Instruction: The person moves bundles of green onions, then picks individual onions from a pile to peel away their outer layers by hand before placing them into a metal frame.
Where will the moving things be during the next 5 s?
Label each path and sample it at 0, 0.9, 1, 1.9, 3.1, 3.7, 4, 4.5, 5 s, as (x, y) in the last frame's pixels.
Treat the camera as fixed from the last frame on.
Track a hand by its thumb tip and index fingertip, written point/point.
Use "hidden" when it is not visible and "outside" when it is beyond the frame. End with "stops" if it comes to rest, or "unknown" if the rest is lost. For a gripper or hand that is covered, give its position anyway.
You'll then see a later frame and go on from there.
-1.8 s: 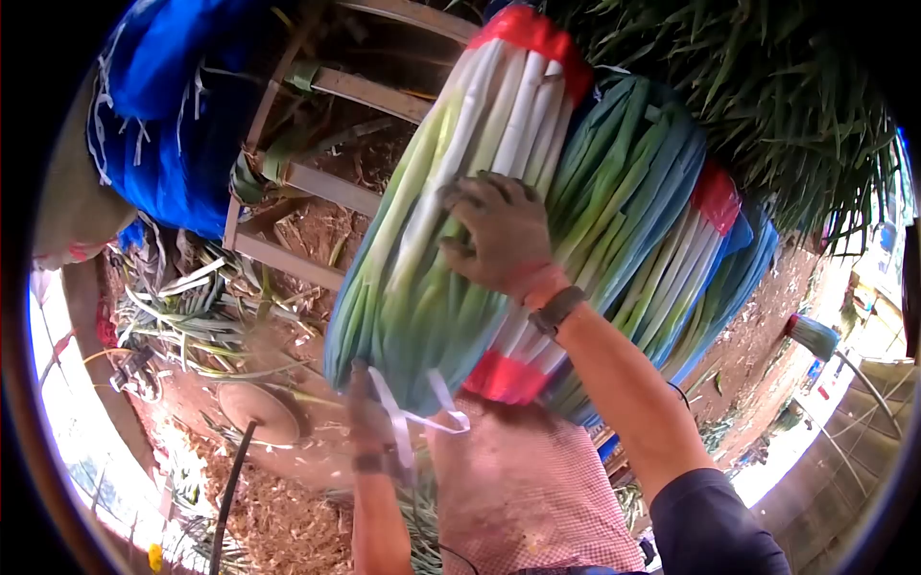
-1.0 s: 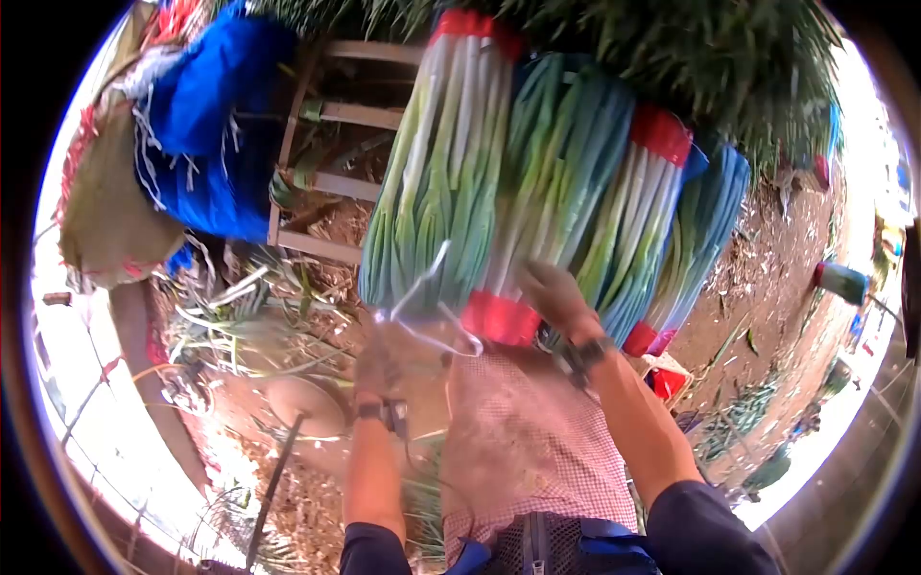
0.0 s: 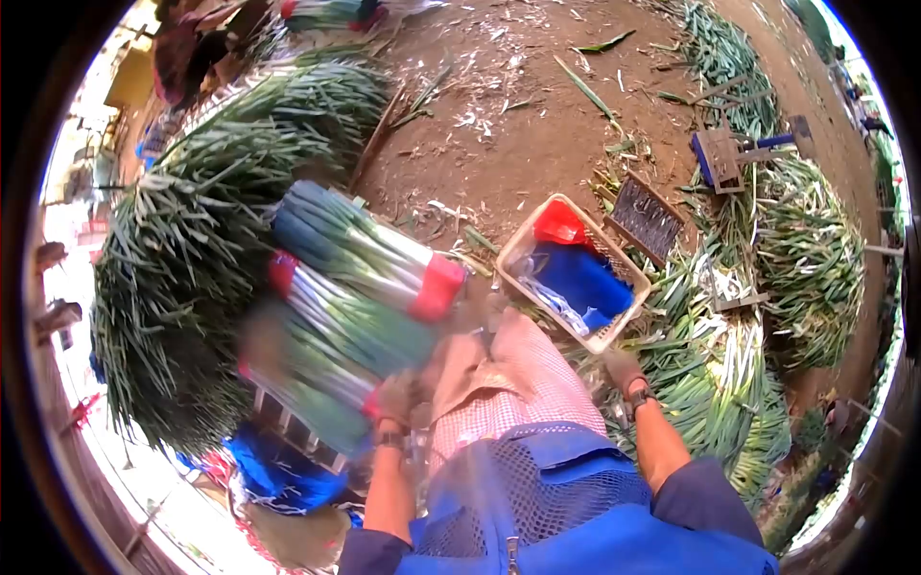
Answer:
metal end plate with two sliding rails: (738, 300) (738, 300) (738, 300) (738, 300) (742, 304) (755, 290) (761, 256) (770, 243) (776, 245)
left hand: (409, 376)/(412, 375) (363, 155)/(367, 164) (379, 103)/(378, 110) (702, 59)/(701, 59) (756, 150)/(751, 146) (766, 160)/(762, 157) (772, 165)/(767, 161) (775, 166)/(770, 162) (768, 161)/(763, 156)
right hand: (605, 351)/(601, 364) (603, 163)/(593, 173) (614, 160)/(602, 168) (742, 174)/(734, 174) (763, 293)/(759, 300) (780, 281)/(778, 283) (787, 253)/(786, 255) (793, 239)/(793, 242) (796, 241)/(797, 244)

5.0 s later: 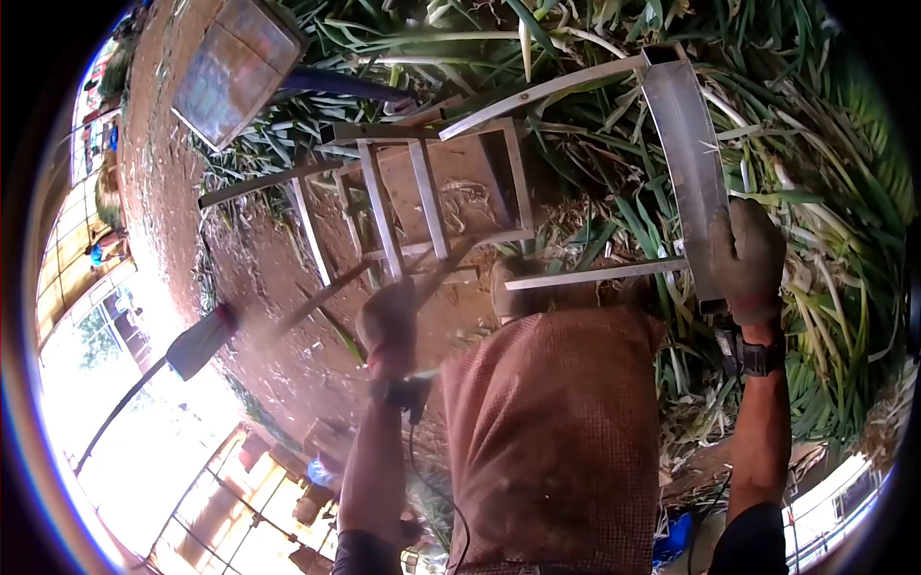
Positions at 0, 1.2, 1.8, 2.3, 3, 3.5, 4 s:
metal end plate with two sliding rails: (686, 170) (669, 175) (674, 175) (597, 178) (581, 208) stops
small folding stool with dark woven seat: (569, 458) (569, 458) (569, 458) (569, 458) (569, 458) (595, 453) (679, 414)
left hand: (411, 283)/(403, 287) (399, 284)/(403, 293) (406, 278)/(409, 288) (395, 288)/(398, 292) (492, 325)/(485, 311) (590, 337)/(584, 332) (646, 348)/(644, 328)
right hand: (721, 210)/(732, 224) (697, 205)/(704, 220) (703, 187)/(704, 181) (619, 218)/(619, 223) (642, 408)/(647, 401) (566, 416)/(565, 421) (669, 361)/(683, 353)

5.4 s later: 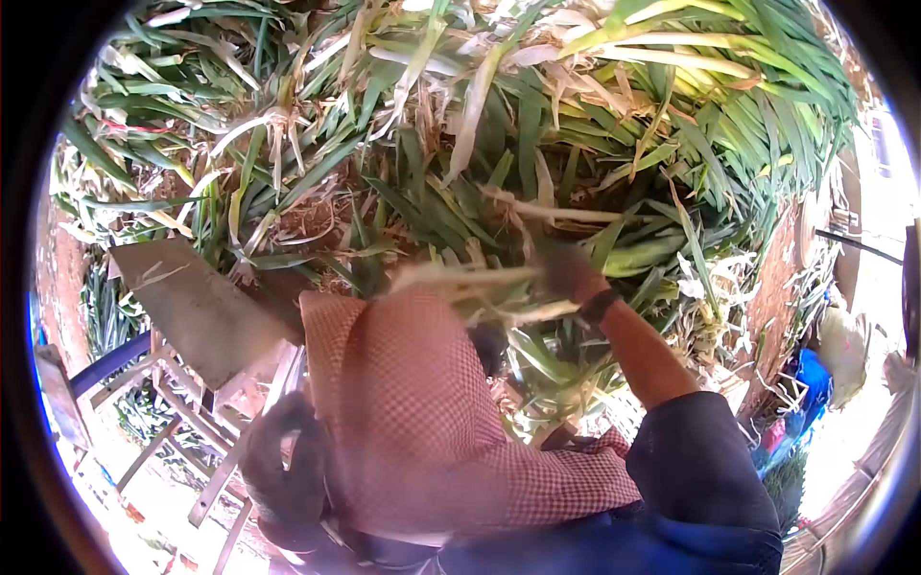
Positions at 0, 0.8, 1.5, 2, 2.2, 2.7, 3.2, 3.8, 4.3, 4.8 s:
small bunch of green onions: (525, 276) (526, 324) (532, 355) (515, 352) (509, 359) (503, 365) (545, 427) (528, 451) (522, 462) (568, 425)
left hand: (309, 428)/(290, 400) (428, 369)/(424, 362) (445, 376)/(441, 371) (436, 378)/(433, 374) (431, 384)/(428, 380) (427, 399)/(424, 393) (452, 475)/(450, 471) (481, 506)/(485, 491) (512, 543)/(547, 543) (492, 456)/(465, 433)
right hand: (533, 285)/(543, 271) (565, 213)/(567, 205) (534, 253)/(538, 241) (515, 207)/(524, 195) (507, 250)/(513, 244) (519, 189)/(524, 174) (565, 364)/(539, 316) (531, 442)/(514, 405) (503, 432)/(500, 391) (641, 533)/(632, 481)

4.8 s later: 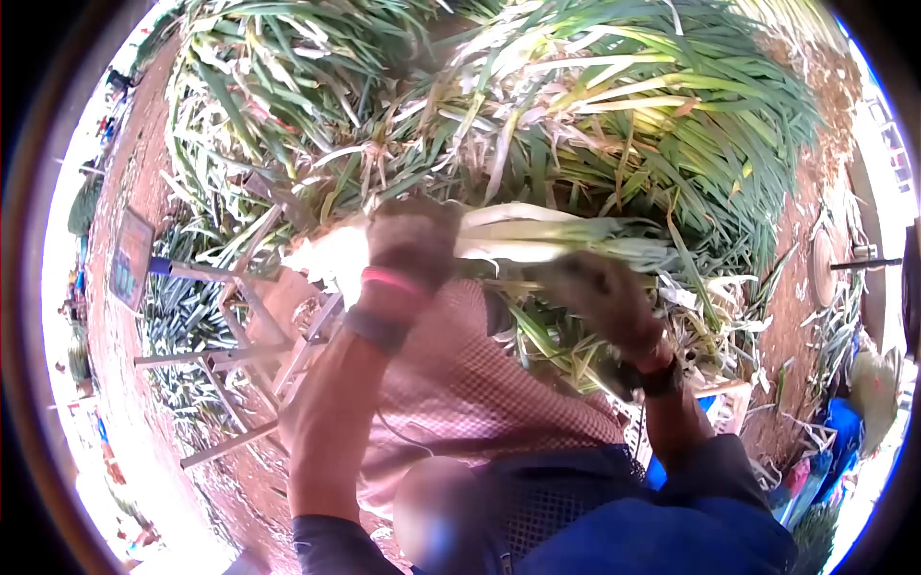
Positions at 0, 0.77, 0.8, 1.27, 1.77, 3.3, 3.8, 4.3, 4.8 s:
small bunch of green onions: (504, 234) (485, 95) (486, 97) (440, 196) (452, 209) (452, 223) (455, 233) (446, 244) (450, 238)
left hand: (461, 244)/(449, 221) (487, 224)/(472, 165) (508, 230)/(489, 169) (423, 181)/(431, 163) (446, 192)/(453, 182) (427, 187)/(440, 193) (422, 192)/(429, 199) (431, 227)/(420, 225) (463, 227)/(474, 230)
right hand: (549, 295)/(541, 263) (489, 77)/(479, 42) (481, 71)/(468, 48) (440, 245)/(440, 218) (486, 278)/(478, 271) (473, 261)/(471, 274) (644, 338)/(654, 289) (600, 400)/(585, 381) (519, 286)/(528, 283)

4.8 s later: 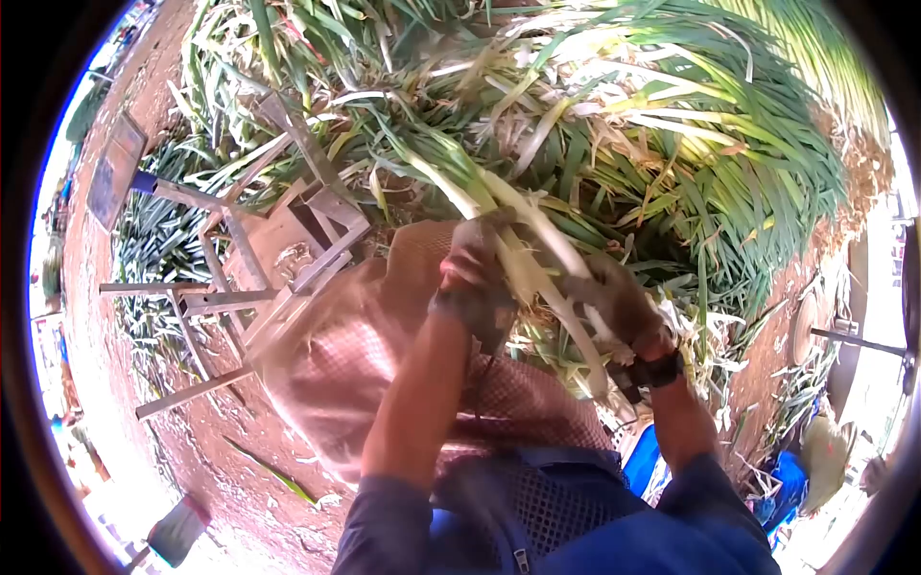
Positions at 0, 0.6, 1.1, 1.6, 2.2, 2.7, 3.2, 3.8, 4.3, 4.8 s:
small bunch of green onions: (497, 218) (496, 215) (505, 222) (499, 224) (506, 233) (503, 238) (504, 230) (502, 235) stops
left hand: (513, 210)/(521, 215) (484, 222)/(488, 223) (493, 227)/(499, 221) (491, 230)/(490, 221) (494, 244)/(492, 244) (496, 254)/(491, 256) (478, 208)/(495, 210) (505, 246)/(513, 234) (500, 237)/(504, 228) (504, 213)/(509, 206)
right hand: (564, 289)/(568, 286) (567, 300)/(581, 289) (572, 333)/(581, 321) (585, 312)/(571, 310) (620, 260)/(602, 276) (680, 254)/(661, 255) (578, 310)/(582, 297) (514, 200)/(508, 209) (583, 203)/(578, 215) (687, 316)/(695, 308)

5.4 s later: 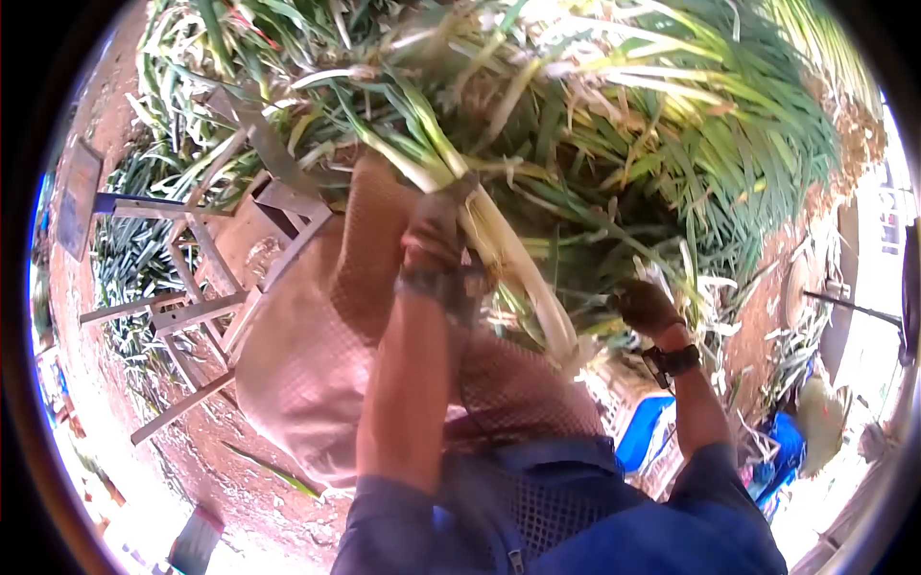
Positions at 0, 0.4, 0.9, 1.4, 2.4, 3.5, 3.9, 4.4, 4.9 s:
small bunch of green onions: (478, 218) (480, 216) (486, 202) (493, 223) (80, 341) (218, 251) (227, 252) stops
unpeeled green onion with yellowish stalk: hidden hidden hidden hidden hidden hidden hidden (682, 85) (691, 115)
left hand: (469, 202)/(478, 178) (468, 179)/(480, 181) (489, 212)/(506, 212) (479, 185)/(497, 167) (88, 408)/(84, 388) (228, 308)/(221, 289) (219, 324)/(208, 305) (278, 357)/(271, 345) (301, 328)/(296, 317)
right hand: (611, 299)/(616, 292) (552, 315)/(558, 308) (560, 286)/(544, 274) (560, 327)/(547, 293) (201, 195)/(194, 176) (255, 176)/(256, 167) (522, 216)/(524, 214) (655, 75)/(647, 86) (665, 109)/(661, 115)

